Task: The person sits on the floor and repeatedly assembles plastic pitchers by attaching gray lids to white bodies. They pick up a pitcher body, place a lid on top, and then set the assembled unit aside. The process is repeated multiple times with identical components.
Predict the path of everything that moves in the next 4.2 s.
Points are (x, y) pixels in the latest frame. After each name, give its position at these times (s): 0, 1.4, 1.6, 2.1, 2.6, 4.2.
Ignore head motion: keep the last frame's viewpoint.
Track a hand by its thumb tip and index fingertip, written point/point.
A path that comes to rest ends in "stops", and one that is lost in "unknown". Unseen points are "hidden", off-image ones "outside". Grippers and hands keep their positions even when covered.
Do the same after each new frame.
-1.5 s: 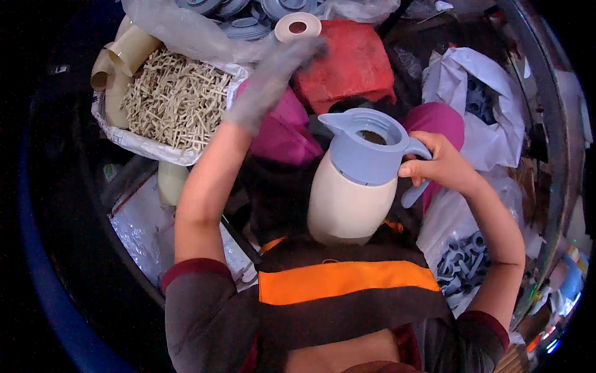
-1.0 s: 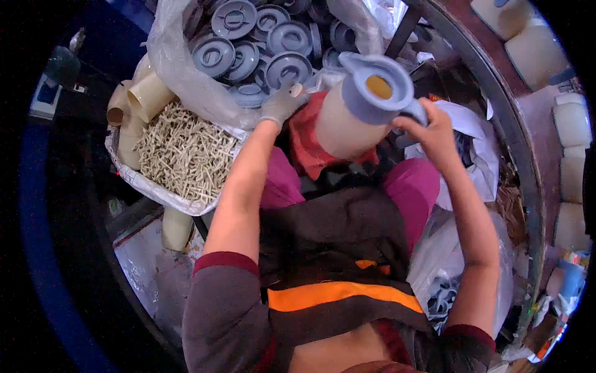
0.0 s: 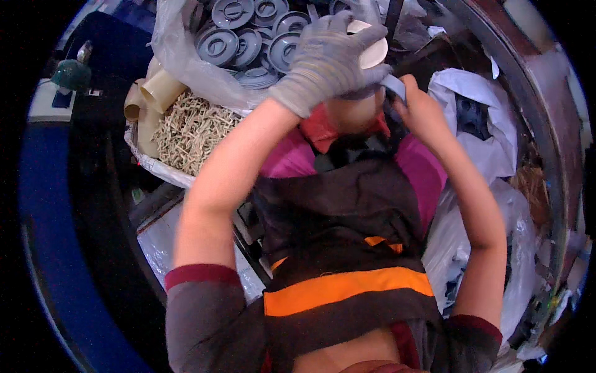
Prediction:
cream pitcher body: (354, 110) (224, 141) (224, 123) (238, 113) (282, 138) hidden
blue-gray pitcher top with handle: (365, 86) (175, 168) (185, 159) (202, 150) (224, 153) hidden
white disc with center hole: (365, 45) (314, 111) stops
round gray base lid: hidden (256, 57) (261, 54) (271, 66) (350, 116) hidden
left hand: (383, 67)/(382, 31) (168, 171)/(181, 162) (175, 159)/(186, 151) (188, 149)/(206, 139) (207, 154)/(227, 136) (195, 206)/(189, 204)
right hand: (395, 100)/(401, 85) (256, 39)/(267, 33) (263, 48)/(273, 46) (286, 92)/(294, 75) (348, 130)/(348, 86) unknown

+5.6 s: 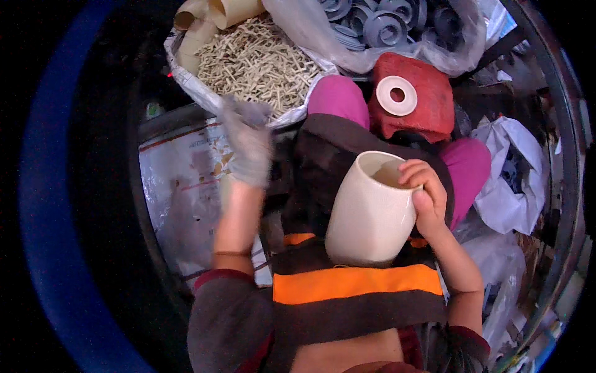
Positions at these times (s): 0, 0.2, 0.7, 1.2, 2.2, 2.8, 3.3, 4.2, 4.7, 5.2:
white disc with center hole: (397, 95) (397, 95) (397, 95) (397, 95) (397, 95) (397, 95) (397, 95) (356, 32) (456, 51) hidden
cream pitcher body: (371, 211) (380, 195) (436, 214) (442, 215) (383, 199) (387, 198) (386, 208) (443, 99) (438, 105) (429, 108)
blue-gray pitcher top with handle: hidden hidden hidden (451, 262) (415, 134) (421, 134) (410, 151) (473, 77) (447, 89) (435, 77)
left hand: (234, 94)/(254, 93) (291, 73)/(303, 76) (425, 145)/(427, 152) (430, 151)/(434, 153) (380, 104)/(401, 115) (384, 104)/(408, 118) (407, 151)/(415, 144) (378, 28)/(360, 9) (471, 73)/(482, 40) (523, 73)/(537, 42)
right hand: (412, 194)/(409, 189) (387, 163)/(392, 158) (457, 253)/(455, 248) (456, 272)/(442, 268) (450, 143)/(441, 134) (456, 142)/(447, 132) (440, 159)/(436, 141) (491, 111)/(480, 109) (461, 117)/(473, 103) (458, 125)/(472, 113)

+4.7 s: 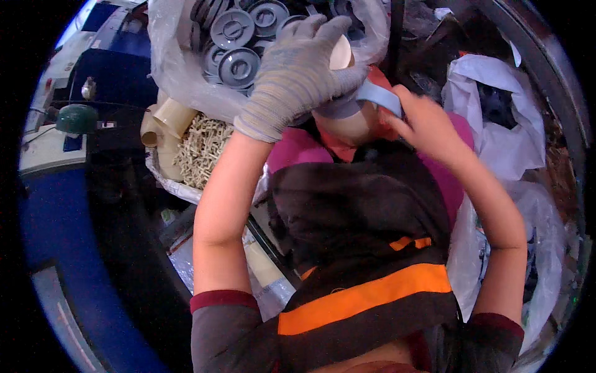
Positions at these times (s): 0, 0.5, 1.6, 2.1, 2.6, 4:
white disc with center hole: (335, 52) hidden (342, 102) stops
cream pitcher body: (346, 123) (351, 124) (287, 161) (248, 140) (274, 153) (348, 181)
blue-gray pitcher top with handle: (354, 95) (343, 88) (230, 166) (214, 186) (236, 178) (288, 126)
round gray base lid: hidden hidden (296, 66) (319, 73) (314, 117) (404, 242)
left hand: (356, 66)/(344, 20) (377, 28)/outside (217, 163)/(233, 154) (201, 188)/(213, 173) (223, 173)/(242, 159) (231, 146)/(231, 127)
right hand: (384, 111)/(389, 87) (393, 116)/(401, 93) (262, 58)/(267, 44) (320, 81)/(321, 67) (324, 139)/(307, 88) (379, 154)/(383, 127)

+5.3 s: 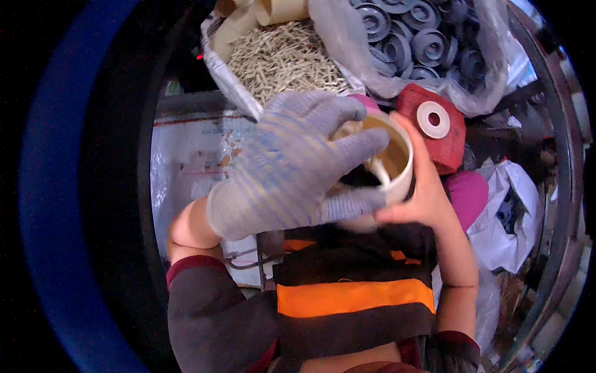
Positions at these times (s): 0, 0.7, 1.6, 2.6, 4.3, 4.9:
cream pitcher body: (377, 173) (334, 201) (366, 218) (383, 227) (378, 230) (372, 240)
blue-gray pitcher top with handle: hidden hidden (457, 288) (430, 161) (426, 166) (416, 178)
left hand: (365, 192)/(374, 149) (382, 158)/(377, 156) (407, 173)/(419, 175) (396, 131)/(413, 145) (411, 147)/(421, 161) (416, 181)/(419, 173)
right hand: (378, 217)/(395, 116) (415, 223)/(436, 189) (459, 289)/(458, 286) (466, 174)/(457, 168) (453, 179)/(445, 184) (440, 186)/(435, 194)

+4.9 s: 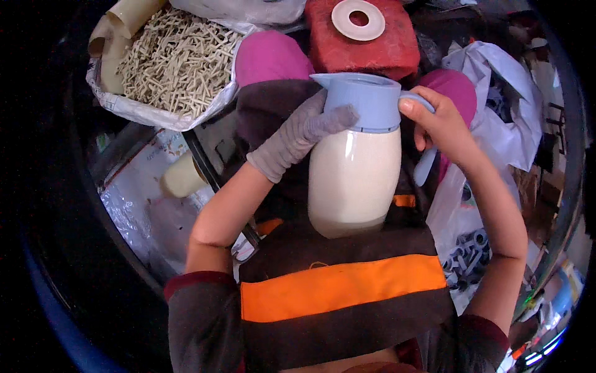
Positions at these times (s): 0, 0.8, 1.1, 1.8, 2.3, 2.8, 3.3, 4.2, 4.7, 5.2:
white disc with center hole: (359, 20) (365, 19) outside outside outside outside (352, 18) (346, 18) stops
cream pitcher body: (354, 179) (404, 167) (428, 48) (378, 40) (377, 48) (371, 48) (418, 98) (215, 67) (237, 54) (239, 70)
blue-gray pitcher top with handle: (363, 102) (460, 110) (468, 9) (392, 10) (428, 24) (402, 20) (422, 16) (155, 119) (171, 103) (177, 120)
left hand: (358, 111)/(367, 92) (377, 40)/(366, 1) outside unknown
right hand: (402, 101)/(400, 111) (506, 138)/(495, 157) (509, 54)/(492, 57) (429, 46)/(445, 34) (434, 46)/(449, 34) (431, 45)/(442, 29) (482, 45)/(477, 35) outside (357, 10)/outside outside

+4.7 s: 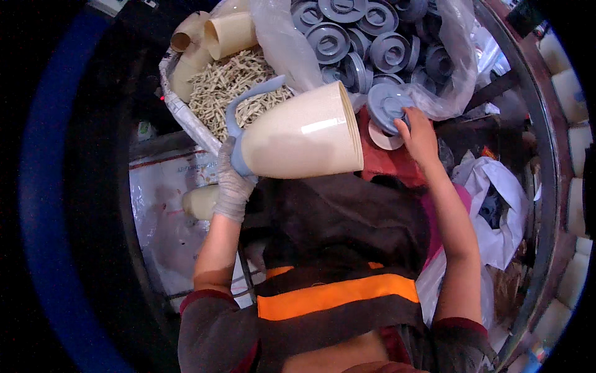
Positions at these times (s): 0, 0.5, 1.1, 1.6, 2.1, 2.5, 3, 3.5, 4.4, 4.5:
cream pitcher body: (303, 133) (301, 148) (293, 149) (314, 153) (334, 168) (351, 215) (581, 252) hidden hidden hidden
blue-gray pitcher top with handle: (238, 147) (239, 164) (236, 167) (254, 164) (248, 161) (269, 183) hidden hidden hidden hidden
round gray base lid: (389, 106) (400, 96) (382, 99) (378, 146) (402, 168) (413, 235) (547, 249) hidden hidden hidden
cream pitcher body: (201, 201) (201, 201) (201, 201) (201, 201) (201, 201) (201, 201) (201, 201) (201, 201) (300, 128) (323, 130)
cream plastic sprue: hidden hidden hidden hidden hidden hidden hidden hidden (254, 156) (288, 153)
left hand: (227, 138)/(244, 132) (226, 154)/(244, 146) (224, 159)/(240, 150) (246, 149)/(263, 146) (237, 165)/(239, 130) (267, 195)/(278, 169) (313, 130)/(319, 128) (172, 172)/(164, 173) (260, 213)/(242, 182) (284, 226)/(277, 197)
right hand: (398, 124)/(406, 108) (396, 104)/(402, 94) (378, 97)/(394, 92) (381, 163)/(387, 117) (392, 157)/(376, 147) (419, 165)/(403, 168) unknown

